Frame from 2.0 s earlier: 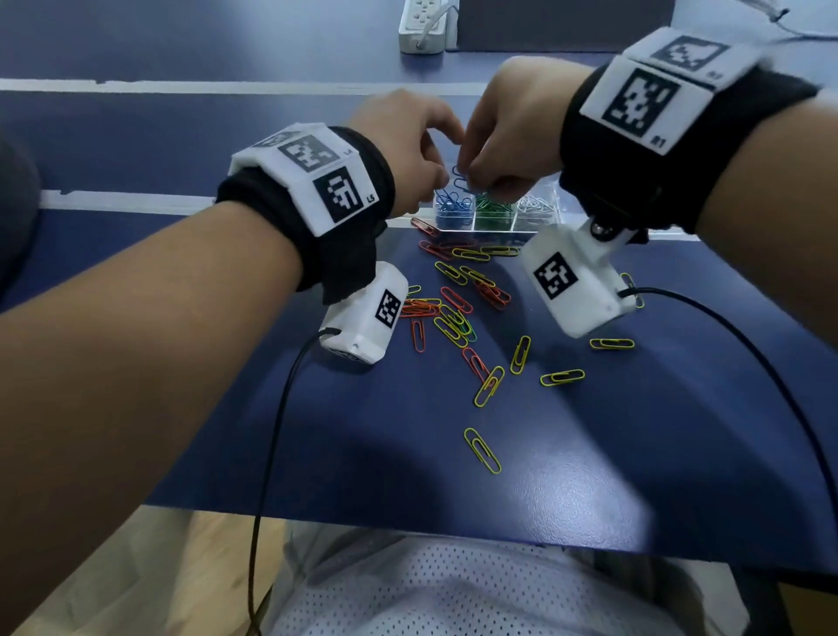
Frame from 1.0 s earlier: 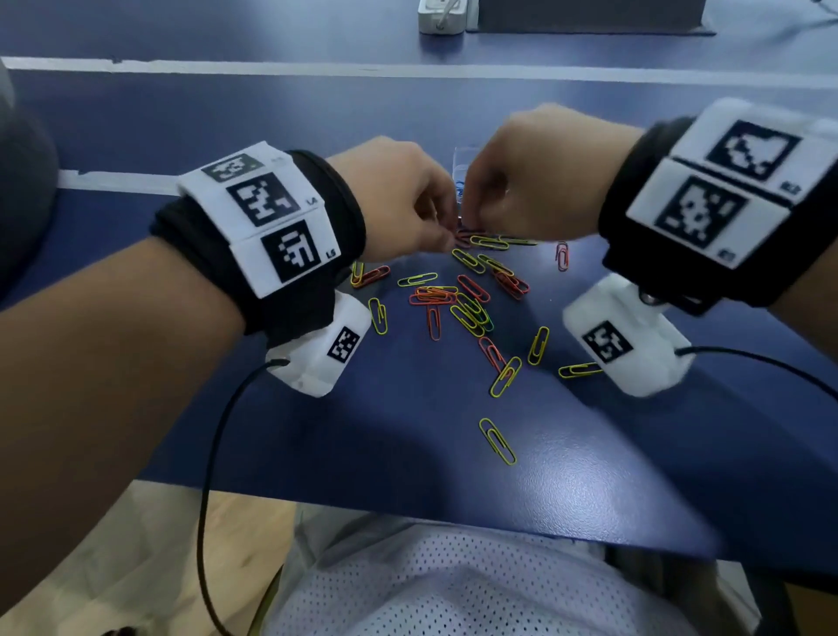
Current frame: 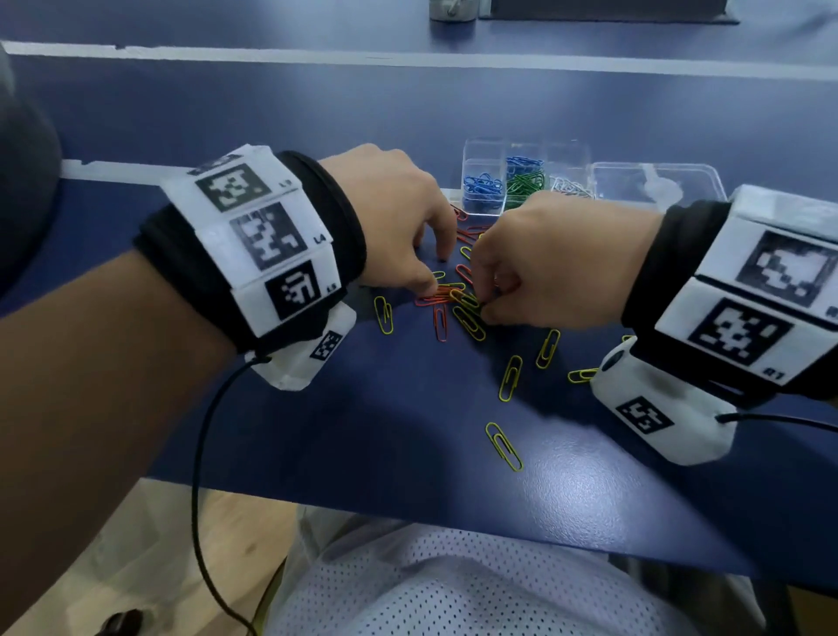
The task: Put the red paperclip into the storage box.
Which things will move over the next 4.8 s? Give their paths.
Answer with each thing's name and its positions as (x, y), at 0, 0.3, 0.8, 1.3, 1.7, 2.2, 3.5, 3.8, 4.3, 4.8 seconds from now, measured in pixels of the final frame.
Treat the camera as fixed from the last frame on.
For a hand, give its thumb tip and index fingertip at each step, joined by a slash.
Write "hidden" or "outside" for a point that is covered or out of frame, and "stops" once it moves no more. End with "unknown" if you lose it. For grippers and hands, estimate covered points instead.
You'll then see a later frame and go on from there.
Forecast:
red paperclip: (440, 324) (440, 324) (440, 324) (440, 324) (440, 324) (440, 324) (429, 303) (430, 261) hidden hidden
bunch of red paperclips: (436, 298) (436, 298) (436, 298) (445, 290) (430, 266) (441, 250) hidden hidden hidden hidden
left hand: (447, 286)/(446, 258) (457, 279)/(450, 261) (448, 283)/(452, 263) (442, 286)/(417, 279) (426, 276)/(404, 275) (432, 257)/(457, 261) (443, 321)/(443, 323) (452, 275)/(449, 283) (458, 275)/(478, 274) (493, 284)/(494, 268)
right hand: (475, 310)/(476, 309) (491, 308)/(497, 308) (484, 302)/(474, 313) (500, 309)/(503, 307) (487, 316)/(506, 313) (494, 319)/(503, 313) (539, 160)/(513, 174) (512, 286)/(505, 278) (544, 267)/(515, 273) (524, 272)/(508, 277)

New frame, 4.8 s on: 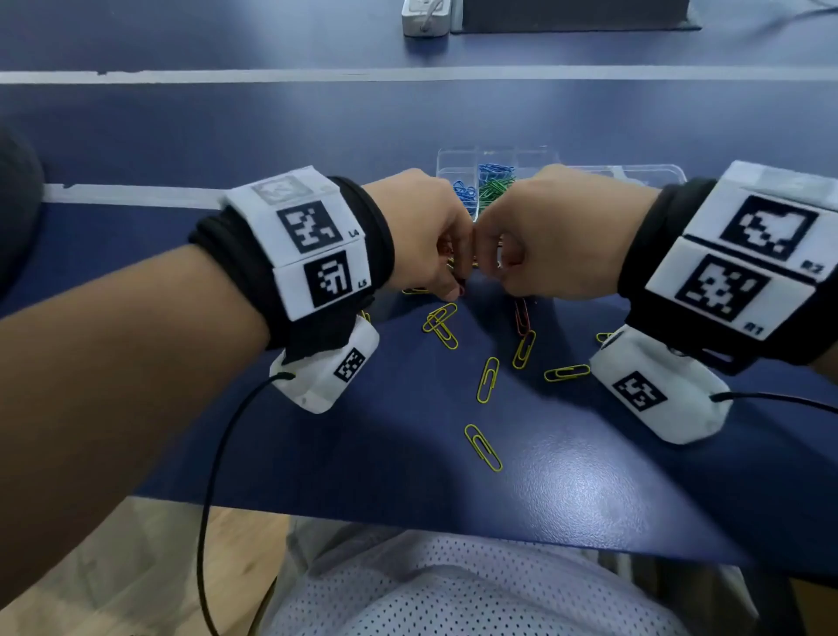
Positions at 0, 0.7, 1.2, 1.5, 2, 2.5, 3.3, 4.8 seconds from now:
bunch of red paperclips: hidden hidden hidden hidden hidden hidden (476, 151) (458, 168)
red paperclip: (522, 315) (522, 315) (522, 315) (522, 315) (529, 302) (540, 309) (559, 323) (559, 323)
left hand: (470, 289)/(471, 273) (409, 193)/(428, 224) (442, 236)/(449, 229) (437, 236)/(434, 237) (441, 240)/(457, 245) (418, 159)/(451, 172) (464, 160)/(491, 145) (421, 189)/(419, 186)
right hand: (498, 275)/(482, 281) (509, 293)/(498, 290) (478, 209)/(467, 220) (485, 216)/(489, 222) (528, 292)/(511, 294) (507, 303)/(478, 297) (533, 258)/(496, 254) (461, 131)/(436, 129)

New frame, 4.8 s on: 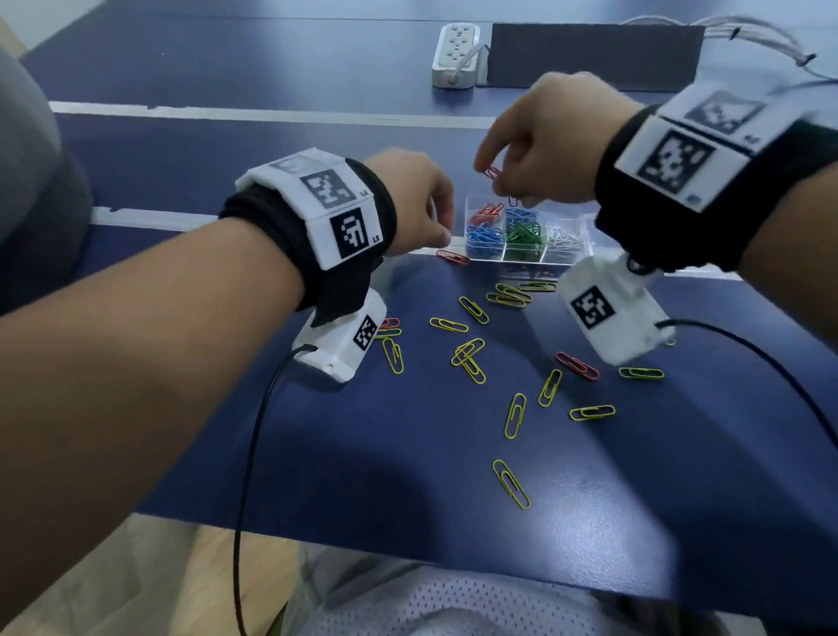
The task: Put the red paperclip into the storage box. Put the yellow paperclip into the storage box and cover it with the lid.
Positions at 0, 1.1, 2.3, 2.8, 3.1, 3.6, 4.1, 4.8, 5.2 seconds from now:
red paperclip: (576, 365) (576, 365) (576, 365) (602, 357) (589, 351) (529, 187) hidden hidden hidden
left hand: (451, 229)/(448, 226) (485, 179)/(489, 183) (440, 287)/(443, 283) (398, 326)/(395, 327) (404, 302)/(398, 309) (495, 181)/(514, 188) (472, 205)/(492, 164) (447, 261)/(442, 264) (388, 333)/(398, 306)
right hand: (494, 180)/(470, 177) (548, 373)/(559, 358) (617, 353)/(627, 348) (591, 377)/(600, 371) (594, 352)/(601, 357) (523, 200)/(513, 194) (497, 180)/(487, 179) (628, 274)/(622, 276) (642, 329)/(623, 325)

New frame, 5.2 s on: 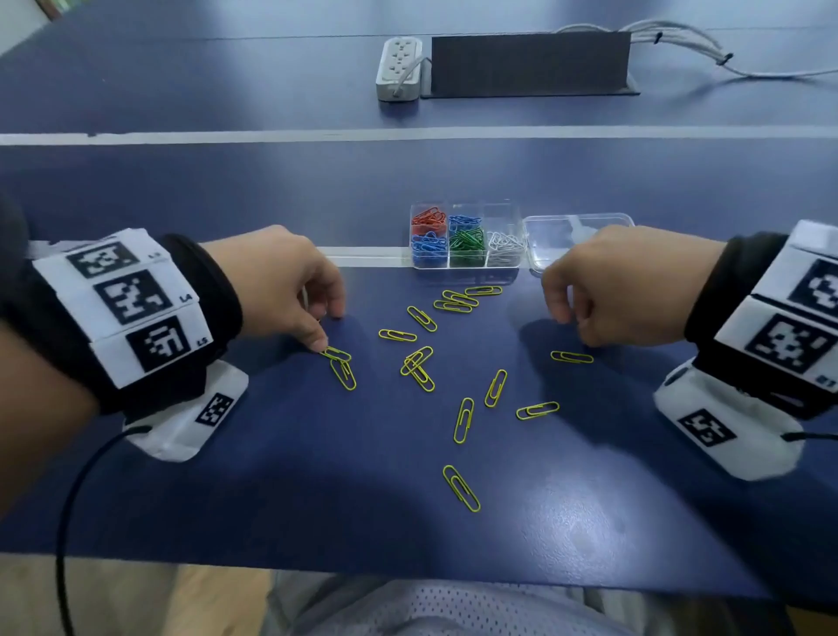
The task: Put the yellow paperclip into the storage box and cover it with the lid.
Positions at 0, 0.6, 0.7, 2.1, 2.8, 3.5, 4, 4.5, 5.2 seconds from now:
yellow paperclip: (343, 372) (343, 372) (343, 372) (343, 372) (343, 372) (343, 372) (343, 372) (321, 344) (335, 343)
yellow paperclip: (422, 317) (422, 317) (422, 317) (422, 317) (430, 333) hidden hidden hidden hidden
bunch of yellow paperclips: (418, 367) (418, 367) (418, 367) (418, 367) (418, 367) (418, 367) (413, 350) (455, 303) (486, 195)
cluster of yellow paperclips: (457, 302) (457, 302) (457, 302) hidden (494, 301) hidden hidden hidden hidden
yellow paperclip: (335, 353) (335, 353) (335, 353) (335, 353) (335, 353) (335, 353) (297, 316) hidden hidden
left hand: (335, 349)/(344, 322) (338, 295)/(373, 298) (351, 287)/(386, 296) (435, 312)/(411, 302) (429, 326)/(440, 320) (366, 306)/(363, 314) (324, 323)/(338, 321) (319, 299)/(345, 321) (342, 344)/(348, 327)
right hand: (578, 326)/(560, 323) (487, 299)/(473, 306) (489, 295)/(470, 312) (435, 336)/(436, 325) (494, 292)/(457, 301) (396, 327)/(386, 341) (414, 354)/(394, 358) (458, 306)/(417, 307) (496, 191)/(465, 194)

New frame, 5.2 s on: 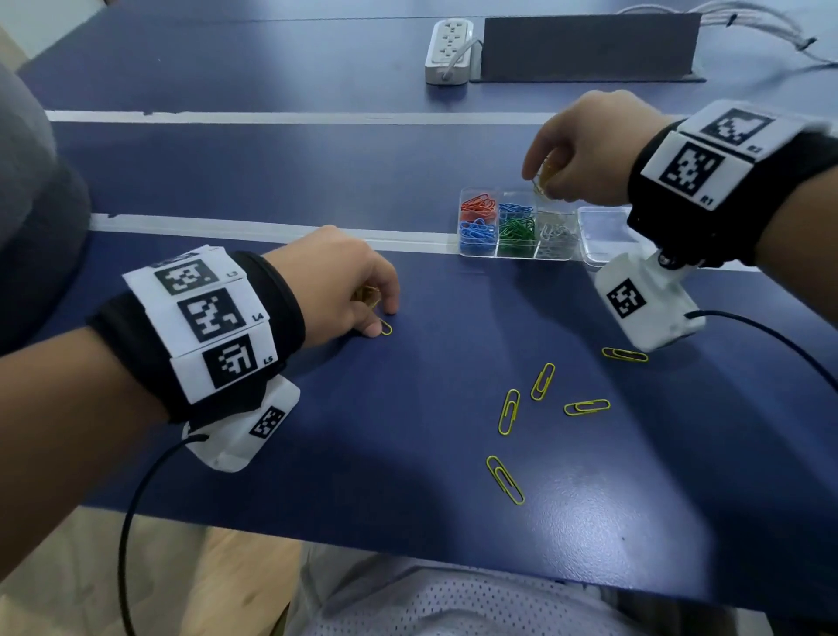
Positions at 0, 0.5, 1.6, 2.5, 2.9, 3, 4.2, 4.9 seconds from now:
yellow paperclip: (505, 480) (505, 480) (505, 480) (505, 480) (516, 490) (519, 469) hidden hidden
yellow paperclip: (508, 412) (508, 412) (508, 412) (508, 412) (504, 428) hidden hidden hidden
bunch of yellow paperclips: (543, 181) (554, 213) hidden hidden hidden hidden hidden hidden
left hand: (388, 327)/(394, 310) (438, 257)/(460, 259) (566, 174)/(609, 175) (514, 410)/(529, 385) (527, 484)/(541, 409) (532, 464)/(549, 414) (572, 175)/(595, 187) (474, 260)/(454, 177)
right hand: (554, 177)/(521, 179) (554, 165)/(531, 177) (615, 341)/(582, 334) (587, 363)/(556, 372) (539, 383)/(516, 384) (535, 394)/(512, 386) (607, 400)/(562, 395) (562, 171)/(538, 172)

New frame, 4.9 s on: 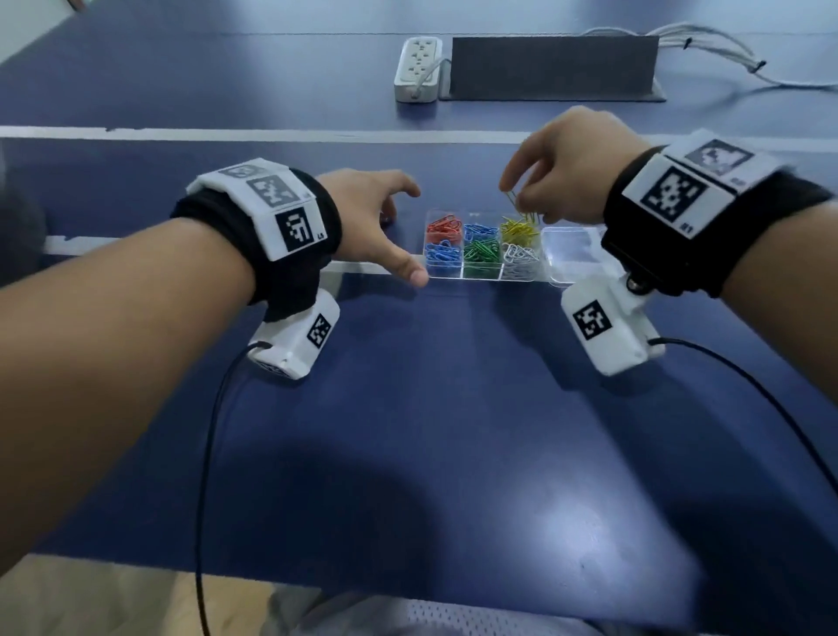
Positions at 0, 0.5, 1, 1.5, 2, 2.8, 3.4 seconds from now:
clear plastic lid: (577, 253) (577, 253) (577, 253) (613, 207) (479, 228) stops
left hand: (436, 283)/(418, 198) (441, 289)/(440, 210) (439, 286)/(431, 215) stops
right hand: (521, 194)/(497, 195) (508, 202)/(495, 205) (553, 224)/(543, 207) (606, 252)/(602, 181) (476, 268)/(469, 203) (474, 259)/(457, 200) (476, 263)/(453, 209)

